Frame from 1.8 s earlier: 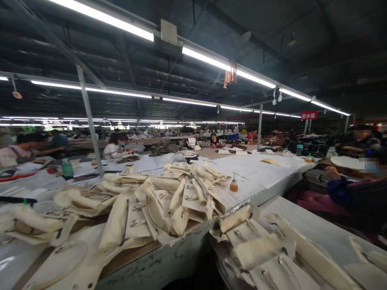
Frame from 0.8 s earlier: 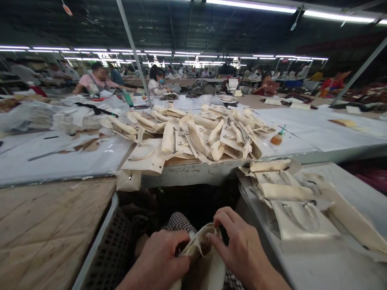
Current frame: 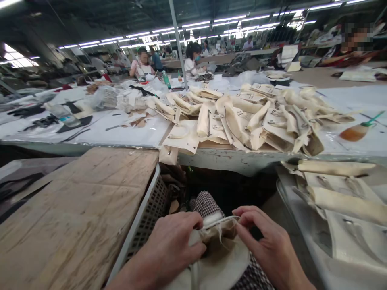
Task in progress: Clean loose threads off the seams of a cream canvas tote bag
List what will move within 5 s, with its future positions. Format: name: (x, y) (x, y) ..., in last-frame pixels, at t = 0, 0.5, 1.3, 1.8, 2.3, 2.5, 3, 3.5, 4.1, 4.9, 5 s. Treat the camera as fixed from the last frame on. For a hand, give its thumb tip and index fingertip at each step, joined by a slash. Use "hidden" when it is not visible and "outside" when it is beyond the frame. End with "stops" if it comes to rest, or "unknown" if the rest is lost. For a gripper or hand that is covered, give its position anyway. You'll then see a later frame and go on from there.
cream canvas tote bag: (215, 256) (207, 251) (221, 245) (231, 242) (230, 236) (232, 225) (227, 216) (220, 215) (221, 214) (218, 218) (218, 217)
left hand: (199, 245)/(202, 235) (193, 226)/(194, 226) (210, 225)/(211, 228) (224, 222)/(226, 229) (229, 211)/(224, 222) (220, 204)/(216, 215) (217, 198)/(216, 205) (217, 197)/(223, 199) (213, 197)/(221, 197) stops
right hand: (240, 223)/(243, 233) (239, 234)/(245, 243) (245, 219)/(249, 230) (245, 217)/(249, 226) (241, 213)/(246, 221) (230, 202)/(238, 208) (228, 194)/(230, 185) (224, 203)/(223, 187) (224, 200)/(225, 188) (227, 207)/(219, 192) (226, 207)/(219, 192)

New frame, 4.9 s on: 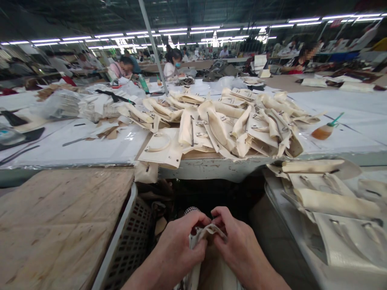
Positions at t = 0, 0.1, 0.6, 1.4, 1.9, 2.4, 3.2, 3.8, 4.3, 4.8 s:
cream canvas tote bag: (210, 263) (210, 262) (209, 264) (215, 264) (215, 264) (215, 262) (221, 266) (222, 263) (219, 261) (216, 261)
left hand: (204, 239)/(211, 235) (204, 236)/(211, 234) (212, 235)/(216, 238) (209, 231)/(214, 237) (205, 231)/(210, 238) (208, 231)/(215, 231) (210, 234)/(219, 243) (213, 229)/(218, 237) (212, 231)/(217, 230) (219, 232)/(221, 235)
right hand: (221, 238)/(210, 219) (220, 238)/(210, 220) (219, 242)/(212, 223) (221, 249)/(215, 225) (222, 242)/(219, 232) (222, 244)/(215, 241) (224, 239)/(217, 237) (226, 237)/(219, 234) (226, 234)/(223, 241) (227, 236)/(222, 241)

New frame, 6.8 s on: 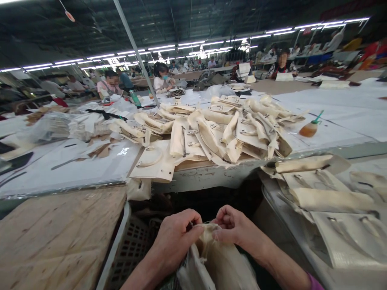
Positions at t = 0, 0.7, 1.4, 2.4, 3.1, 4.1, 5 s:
cream canvas tote bag: (216, 261) (214, 259) (215, 264) (214, 268) (215, 273) hidden (214, 246)
left hand: (198, 229)/(198, 235) (201, 227)/(203, 232) (202, 229)/(205, 234) (207, 232)/(207, 239) (202, 235)/(208, 236) (212, 243)/(207, 245) (194, 215)/(197, 220)
right hand: (215, 233)/(219, 223) (218, 224)/(214, 229) (223, 225)/(220, 235) (215, 237)/(203, 240) (213, 239)/(205, 249) unknown

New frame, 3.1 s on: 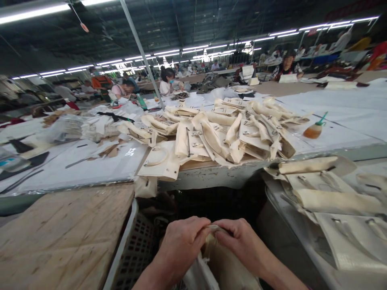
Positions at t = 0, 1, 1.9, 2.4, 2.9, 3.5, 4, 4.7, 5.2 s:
cream canvas tote bag: (218, 263) hidden (217, 239) (212, 253) outside outside outside (222, 288) (213, 278)
left hand: (206, 228)/(212, 230) (216, 236)/(211, 237) (199, 210)/(202, 215) (200, 221)/(201, 225) (206, 262)/(202, 258) (211, 270)/(209, 258) (215, 250)/(214, 258) (213, 253)/(214, 252) (202, 243)/(209, 247)

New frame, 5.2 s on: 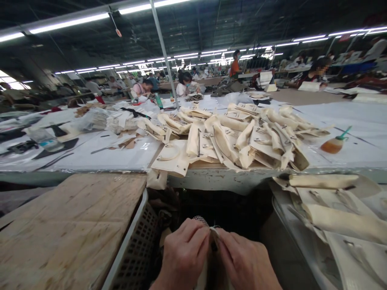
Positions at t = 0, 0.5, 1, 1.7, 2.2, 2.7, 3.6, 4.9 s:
cream canvas tote bag: (213, 264) (215, 261) (216, 267) (217, 267) (219, 270) (217, 273) (220, 269) (220, 263)
left hand: (207, 232)/(212, 238) (207, 239)/(214, 235) (207, 230)/(209, 242) (208, 240)/(210, 246) (208, 244)/(206, 236) (211, 243)/(211, 242) (214, 242)/(215, 252) (220, 237)/(223, 237)
right hand: (223, 239)/(214, 235) (223, 236)/(216, 235) (226, 238)/(215, 234) (227, 238)/(216, 235) (222, 233)/(212, 237) (219, 238)/(219, 245) (219, 236)/(224, 234) (229, 244)/(229, 229)

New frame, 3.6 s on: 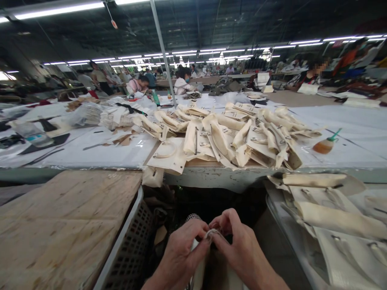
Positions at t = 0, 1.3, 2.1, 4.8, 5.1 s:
cream canvas tote bag: (215, 264) (216, 259) hidden (185, 264) (189, 257)
left hand: (210, 238)/(211, 248) (216, 234)/(219, 233) unknown
right hand: (215, 233)/(220, 230) (225, 240)/(225, 226) (219, 234)/(218, 226) unknown

